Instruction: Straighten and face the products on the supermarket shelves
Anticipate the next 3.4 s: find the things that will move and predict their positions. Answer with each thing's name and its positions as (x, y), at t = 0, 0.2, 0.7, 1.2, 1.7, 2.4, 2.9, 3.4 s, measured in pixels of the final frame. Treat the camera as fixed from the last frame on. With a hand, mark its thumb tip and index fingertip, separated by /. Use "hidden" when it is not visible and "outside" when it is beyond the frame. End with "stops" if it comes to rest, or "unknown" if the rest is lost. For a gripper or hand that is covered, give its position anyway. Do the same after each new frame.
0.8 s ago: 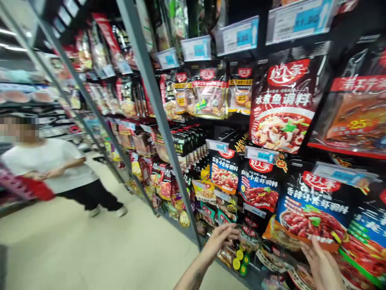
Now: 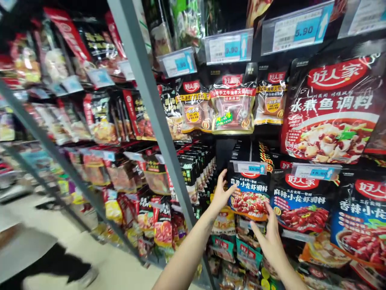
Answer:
right hand: (255, 223)/(267, 206) (255, 217)/(269, 203) (269, 220)/(285, 206) (282, 201)/(315, 193) (285, 209)/(324, 203) (279, 201)/(292, 187) (278, 199)/(289, 183) (283, 202)/(295, 188)

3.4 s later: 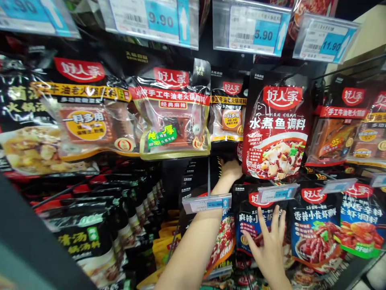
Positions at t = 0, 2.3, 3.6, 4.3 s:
gold-edged hot pot base packet: (173, 109) (180, 117) (180, 125) (180, 125)
left hand: (242, 168)/(240, 169) (143, 194)/(143, 158) outside outside
right hand: (250, 229)/(260, 210) (185, 133)/(191, 148) unknown

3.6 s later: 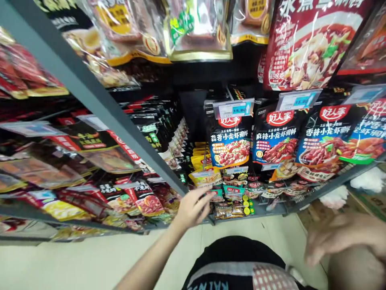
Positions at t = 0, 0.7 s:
left hand: (206, 200)/(216, 191) (199, 228)/(204, 217)

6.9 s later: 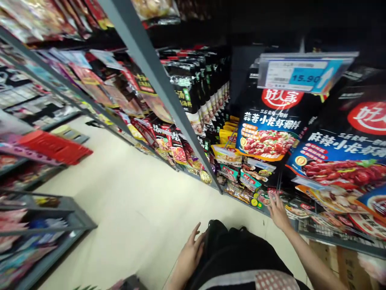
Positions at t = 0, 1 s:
right hand: (269, 203)/(270, 194) (254, 177)/(256, 177)

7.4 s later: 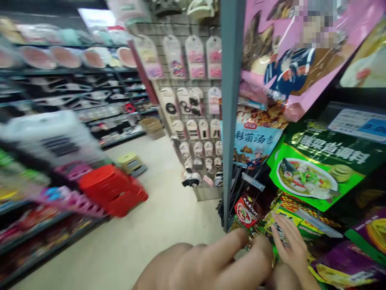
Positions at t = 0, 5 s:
left hand: (260, 270)/(270, 278) (188, 211)/(195, 214)
right hand: (277, 227)/(277, 214) (250, 198)/(254, 201)

